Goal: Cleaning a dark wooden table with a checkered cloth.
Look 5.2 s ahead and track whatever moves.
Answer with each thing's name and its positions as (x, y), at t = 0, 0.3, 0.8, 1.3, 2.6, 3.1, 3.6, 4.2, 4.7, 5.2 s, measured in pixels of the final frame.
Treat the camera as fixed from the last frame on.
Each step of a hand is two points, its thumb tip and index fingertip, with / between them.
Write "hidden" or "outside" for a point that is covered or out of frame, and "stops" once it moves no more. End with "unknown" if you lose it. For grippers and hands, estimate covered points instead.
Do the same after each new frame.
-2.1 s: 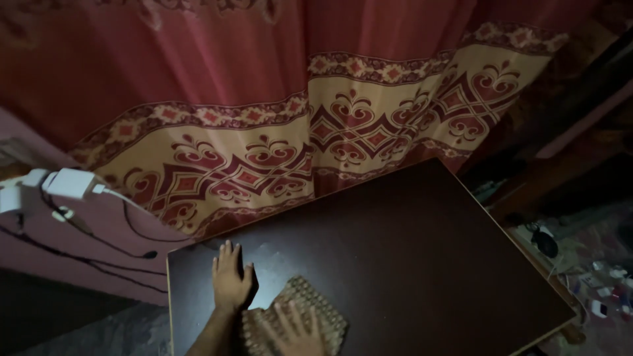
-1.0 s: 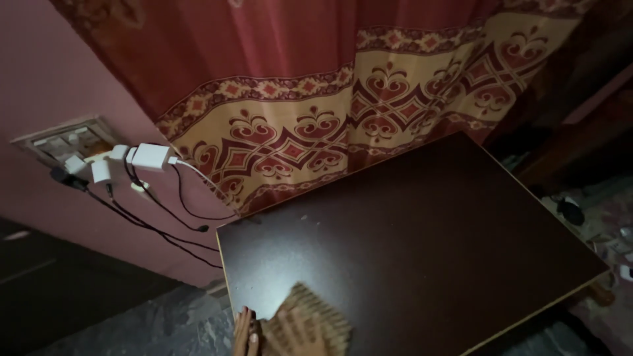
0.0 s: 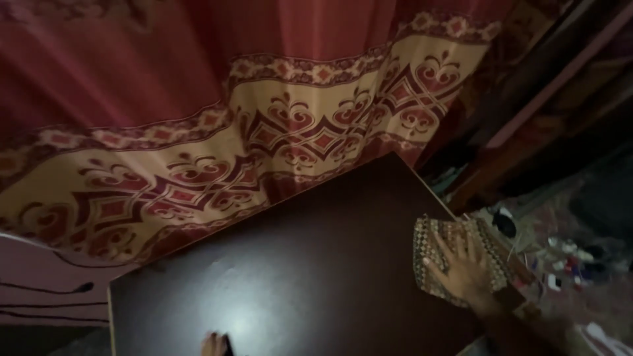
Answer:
checkered woven cloth: (457, 259) (428, 209) (401, 167) (344, 188) (248, 296) (407, 226) (295, 308) (260, 350) hidden hidden
left hand: (245, 340)/(227, 323) (283, 295)/(267, 275) unknown
right hand: (425, 263)/(437, 231) (399, 216)/(409, 189) (375, 174)/(390, 154) (311, 188)/(332, 169) (222, 315)/(222, 279) (381, 222)/(395, 204) (288, 315)/(285, 287) outside/(280, 347) outside outside

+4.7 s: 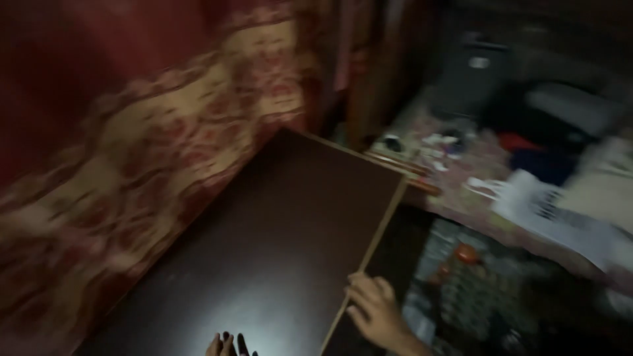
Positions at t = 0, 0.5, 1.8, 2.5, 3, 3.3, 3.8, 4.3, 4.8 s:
black laptop cooling stand with fan: hidden (526, 336) outside (523, 344) (490, 274) (412, 259) (328, 251) (313, 231) (320, 233)
left hand: (249, 336)/(241, 323) (415, 279)/(421, 269) (538, 348)/(532, 346) (495, 323)/(490, 318) (450, 264)/(441, 257) (379, 259)/(367, 253) (301, 258)/(293, 256) (287, 242)/(281, 240) (296, 253)/(284, 252)
right hand: (352, 308)/(348, 289) (538, 348)/(556, 342) outside (546, 346)/(549, 350) (509, 256)/(508, 251) (421, 237)/(421, 236) (333, 228)/(332, 223) (316, 204)/(314, 206) (315, 208)/(313, 209)

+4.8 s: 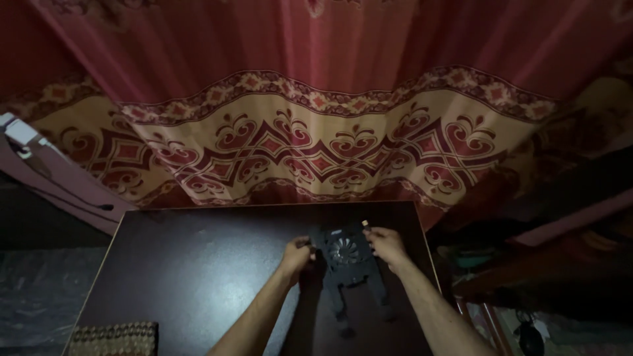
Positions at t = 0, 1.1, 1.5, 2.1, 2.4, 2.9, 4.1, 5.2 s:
black laptop cooling stand with fan: (345, 255) (318, 302) (316, 288) (318, 283) (314, 281) (317, 282) (324, 274) (334, 274)
left hand: (314, 248)/(309, 238) (226, 301)/(236, 303) (216, 278)/(212, 262) (284, 294)/(284, 276) (284, 293)/(285, 271) (280, 299)/(286, 274) (289, 277)/(294, 265) (293, 275)/(298, 269)
right hand: (365, 232)/(365, 233) (236, 280)/(226, 288) (296, 312)/(329, 292) (306, 320)/(341, 313) (303, 321)/(336, 309) (308, 323)/(340, 311) (336, 316)/(344, 299) (344, 318)/(346, 305)

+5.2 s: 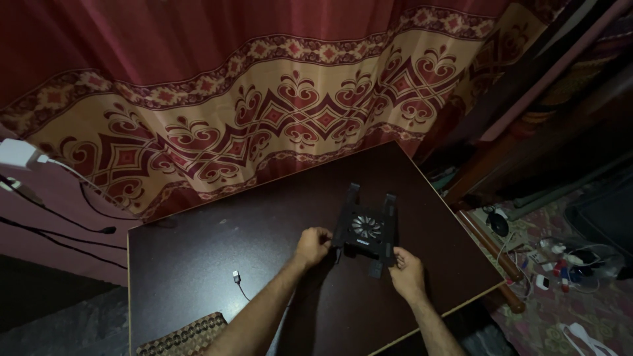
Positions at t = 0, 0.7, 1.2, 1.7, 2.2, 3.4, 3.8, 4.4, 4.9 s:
black laptop cooling stand with fan: (367, 227) (368, 231) (352, 223) (353, 230) (355, 235) (332, 247) stops
black charging cable: (59, 217) (59, 217) (59, 217) (59, 217) (59, 217) (59, 217) (59, 217) (59, 217) (68, 236)
left hand: (329, 242)/(331, 236) (340, 267)/(324, 248) (319, 264)/(312, 259) (297, 247)/(291, 245) (289, 252)/(283, 244) (212, 299)/(213, 299) (188, 302)/(191, 303) (176, 288)/(179, 288) (78, 253)/(49, 258)
right hand: (387, 262)/(384, 250) (408, 257)/(400, 224) (390, 238)/(378, 214) (378, 260)/(383, 238) (340, 278)/(363, 279) (236, 291)/(222, 262) (230, 281)/(228, 278) (214, 271)/(210, 267) (213, 266)/(214, 265)

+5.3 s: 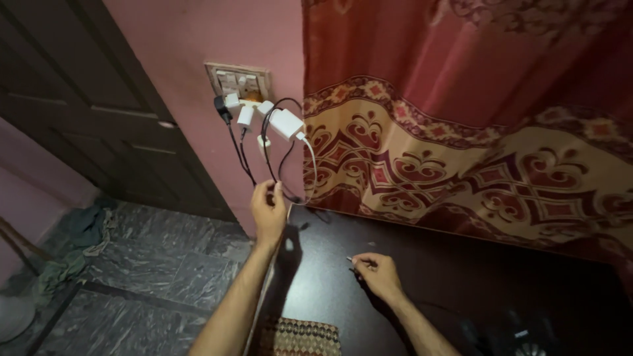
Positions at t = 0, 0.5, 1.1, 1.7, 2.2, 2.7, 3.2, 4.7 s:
black laptop cooling stand with fan: (526, 346) (526, 346) (526, 346) (526, 346) (526, 346) (526, 346) (526, 346) (520, 328)
black charging cable: (267, 158) (324, 165) (312, 231) (308, 232) (309, 232) (308, 231) (320, 233) hidden
left hand: (279, 185)/(277, 184) (328, 191)/(333, 191) (335, 296)/(332, 291) (335, 279)/(329, 269) (337, 278)/(330, 267) (335, 278)/(328, 268) (351, 279)/(347, 268) (434, 305)/(431, 303)
right hand: (355, 261)/(353, 261) (353, 263)/(351, 258) (362, 276)/(361, 266) (363, 285)/(359, 276) (362, 289)/(358, 282) (357, 288)/(353, 282) (359, 293)/(359, 277) outside/(632, 283)

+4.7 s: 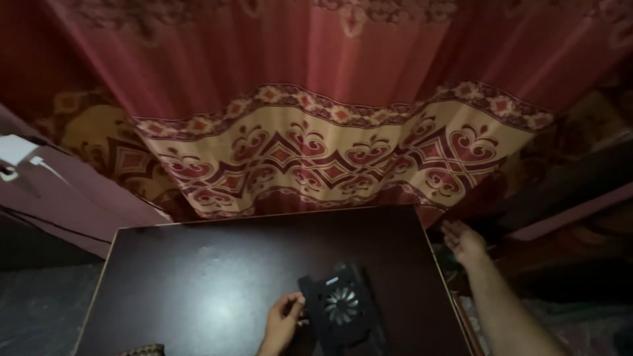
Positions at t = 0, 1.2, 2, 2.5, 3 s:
black laptop cooling stand with fan: (342, 308) (359, 282) (366, 266) (349, 271) (337, 279)
left hand: (303, 300)/(304, 297) (321, 269)/(318, 261) (335, 271)/(332, 259) (319, 277)/(317, 264) (305, 285)/(303, 273)
right hand: (454, 223)/(455, 218) (417, 239)/(414, 237) (388, 261)/(387, 249) (373, 268)/(373, 256) (361, 275)/(361, 260)

